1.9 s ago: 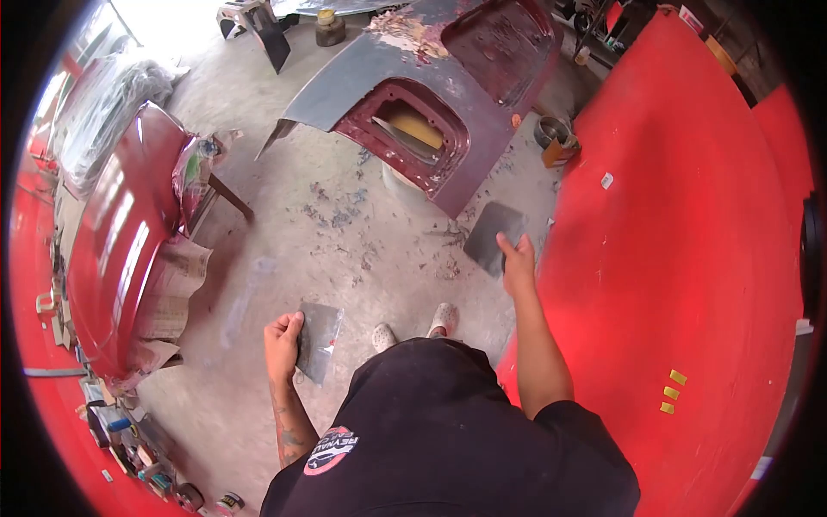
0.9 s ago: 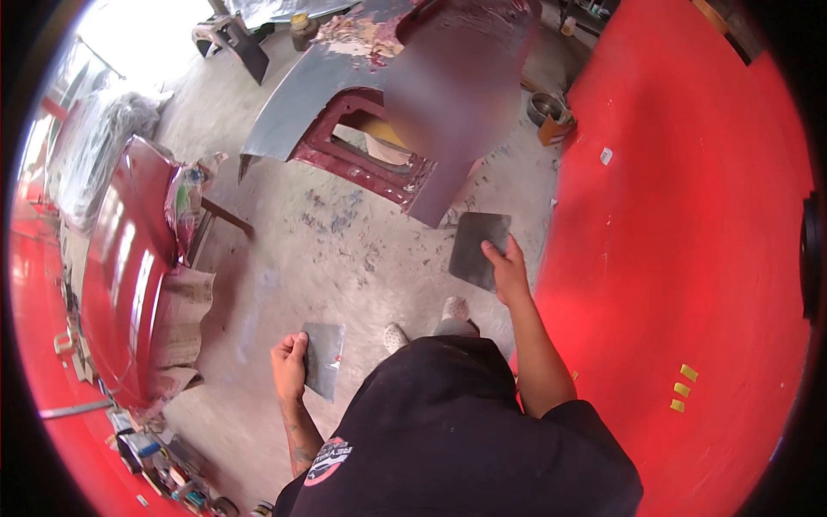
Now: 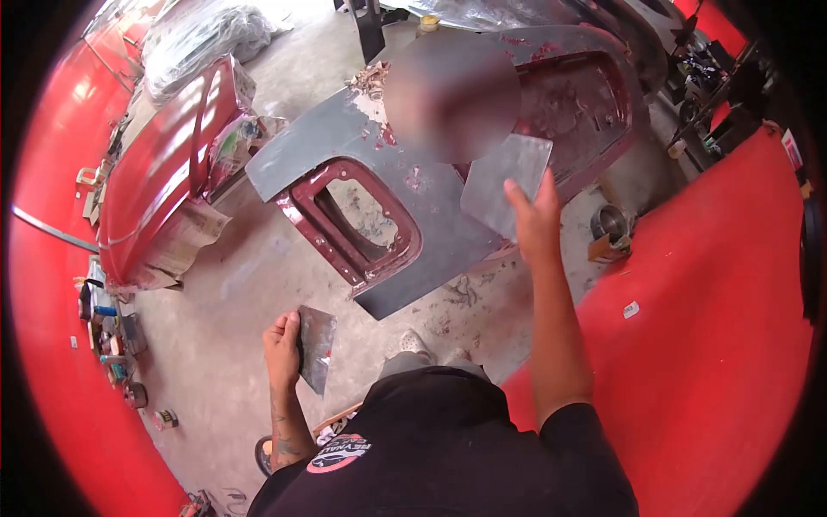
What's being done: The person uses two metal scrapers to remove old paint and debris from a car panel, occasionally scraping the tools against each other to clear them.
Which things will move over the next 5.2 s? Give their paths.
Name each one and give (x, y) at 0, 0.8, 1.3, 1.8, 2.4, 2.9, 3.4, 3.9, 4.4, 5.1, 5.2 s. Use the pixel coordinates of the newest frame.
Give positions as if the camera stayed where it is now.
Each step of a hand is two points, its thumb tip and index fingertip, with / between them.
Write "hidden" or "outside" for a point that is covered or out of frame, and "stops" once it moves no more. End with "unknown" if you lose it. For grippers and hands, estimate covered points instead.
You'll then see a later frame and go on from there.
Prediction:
large metal scraper: (504, 185) (484, 84) (470, 85) (448, 83) (428, 89) (444, 87) (433, 117) (470, 93) (451, 122) (448, 124) (472, 107)
metal scraper with red stain: (315, 348) (362, 300) (364, 304) stops
left hand: (294, 313)/(308, 319) (335, 264)/(329, 253) (338, 268)/(330, 256) stops
right hand: (508, 182)/(518, 159) (487, 80)/(485, 63) (470, 74)/(468, 65) (452, 76)/(454, 56) (425, 83)/(431, 65) (443, 85)/(442, 62) (440, 108)/(439, 84) (465, 88)/(465, 69) (456, 117)/(447, 83) (454, 115)/(451, 83) (453, 110)/(451, 79)

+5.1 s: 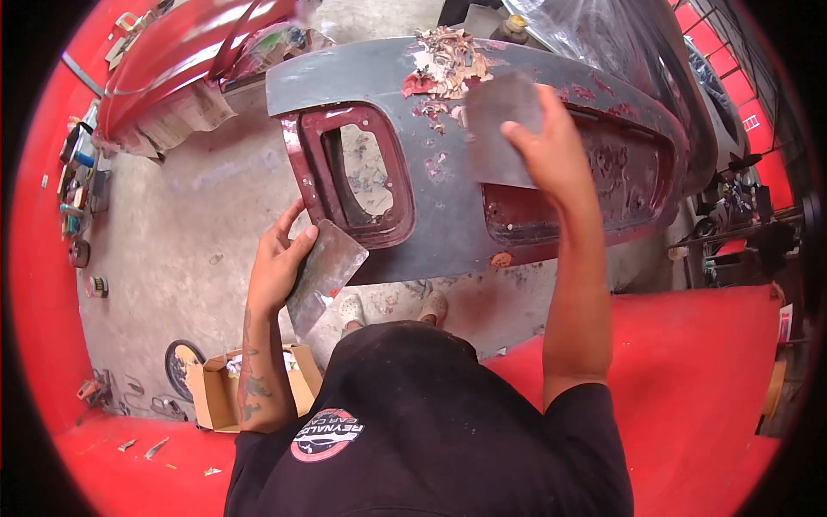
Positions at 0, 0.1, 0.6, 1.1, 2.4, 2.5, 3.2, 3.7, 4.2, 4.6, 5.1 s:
large metal scraper: (503, 129) (536, 126) (518, 123) (515, 122) (518, 116) (525, 108) (498, 119) (534, 128) (490, 110) (515, 113) (472, 90)
right hand: (515, 124)/(528, 91) (517, 119)/(531, 87) (525, 116)/(532, 76) (520, 119)/(514, 78) (524, 125)/(514, 80) (532, 107)/(517, 77) (506, 117)/(511, 80) (531, 115)/(542, 93) (505, 105)/(523, 83) (523, 100)/(538, 81) (483, 80)/(507, 50)

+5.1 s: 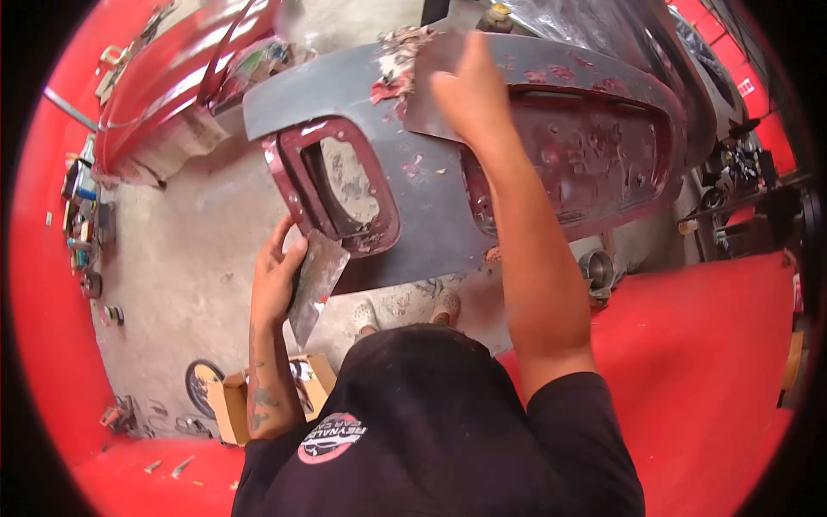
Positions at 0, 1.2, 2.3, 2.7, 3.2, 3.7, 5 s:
large metal scraper: (439, 87) (493, 67) (489, 69) (531, 66) (438, 37) (515, 42) (478, 33)
right hand: (447, 75)/(469, 41) (508, 59)/(522, 32) (485, 58)/(493, 31) (528, 53)/(530, 37) (446, 27)/(466, 3) (507, 26)/(513, 14) (478, 16)/outside

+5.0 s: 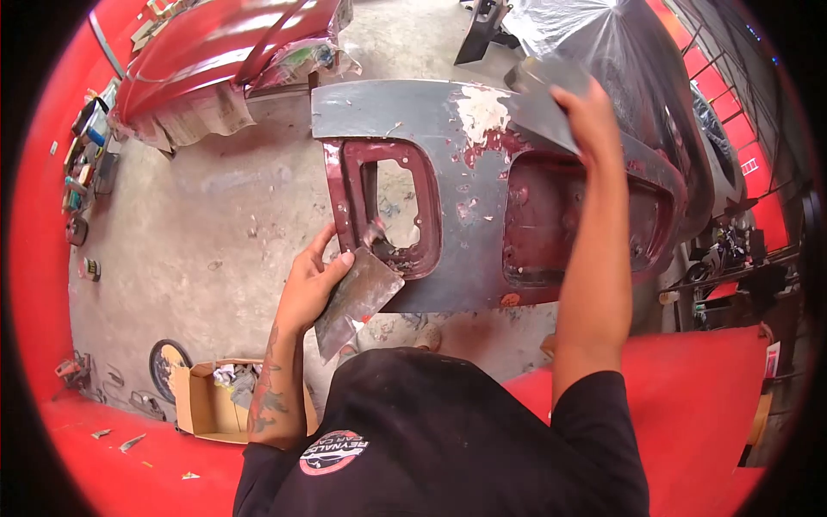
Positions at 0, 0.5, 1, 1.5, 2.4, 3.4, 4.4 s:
large metal scraper: (548, 103) (564, 144) (527, 130) (538, 133) (519, 122) (274, 131) (389, 241)
metal scraper with red stain: (357, 301) (356, 300) (356, 298) (353, 299) (355, 299) (348, 299) (277, 284)
left hand: (351, 255)/(343, 226) (352, 253)/(343, 223) (354, 255)/(346, 227) (352, 253)/(344, 226) (353, 255)/(343, 225) (346, 255)/(341, 224) (267, 245)/(279, 227)
right hand: (554, 90)/(560, 75) (568, 134)/(572, 112) (533, 125)/(552, 93) (544, 126)/(561, 102) (525, 117)/(542, 90) (285, 128)/(302, 96) (412, 244)/(406, 223)

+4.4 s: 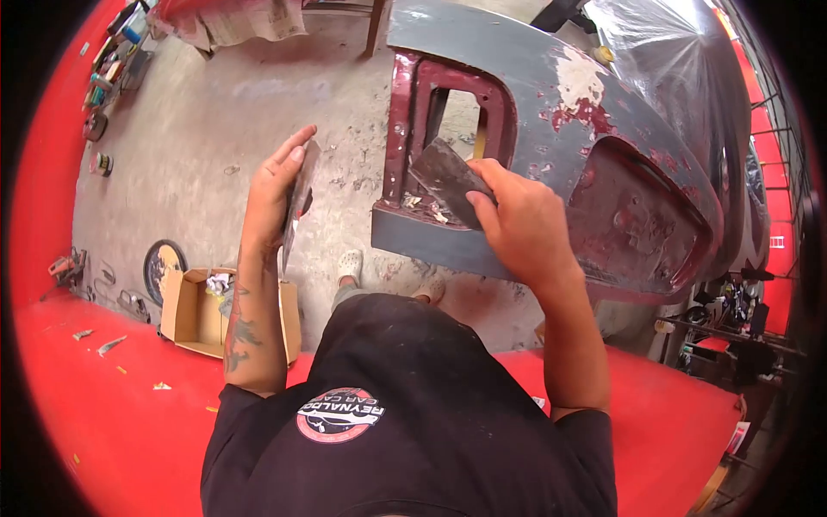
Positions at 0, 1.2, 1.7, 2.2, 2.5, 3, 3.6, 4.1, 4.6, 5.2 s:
large metal scraper: (451, 181) (430, 240) (621, 140) (683, 230) (681, 186) (687, 198) (680, 196) (669, 178) (653, 169) (650, 164)
metal scraper with red stain: (300, 200) (277, 236) (352, 229) (370, 224) (376, 223) (385, 235) (385, 232) (387, 237) stops
left hand: (300, 152)/(318, 135) (270, 197)/(288, 181) (356, 175)/(368, 155) (388, 175)/(390, 148) (397, 173)/(396, 145) (405, 180)/(397, 148) stops
right hand: (476, 192)/(476, 166) (483, 243)/(458, 228) (631, 142)/(644, 132) (691, 233)/(696, 228) (689, 196)/(698, 192) (692, 200)/(700, 193) (685, 200)/(696, 192) (678, 183)/(692, 181) (663, 171)/(675, 163) (656, 162)/(669, 150)

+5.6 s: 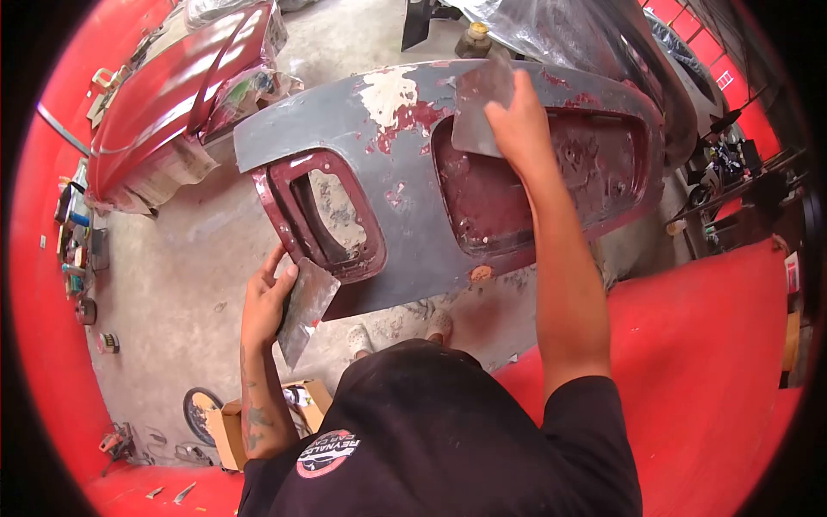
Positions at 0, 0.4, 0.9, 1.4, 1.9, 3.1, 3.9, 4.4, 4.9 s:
large metal scraper: (482, 107) (506, 111) (474, 106) (513, 108) (513, 95) (502, 69) (451, 56) (526, 80) (524, 83)
right hand: (500, 103)/(512, 82) (521, 107)/(528, 89) (482, 105)/(496, 85) (520, 100)/(532, 87) (525, 88)/(538, 73) (507, 49)/(523, 39) (457, 40)/(467, 26) (534, 75)/(543, 62) (532, 76)/(542, 57)

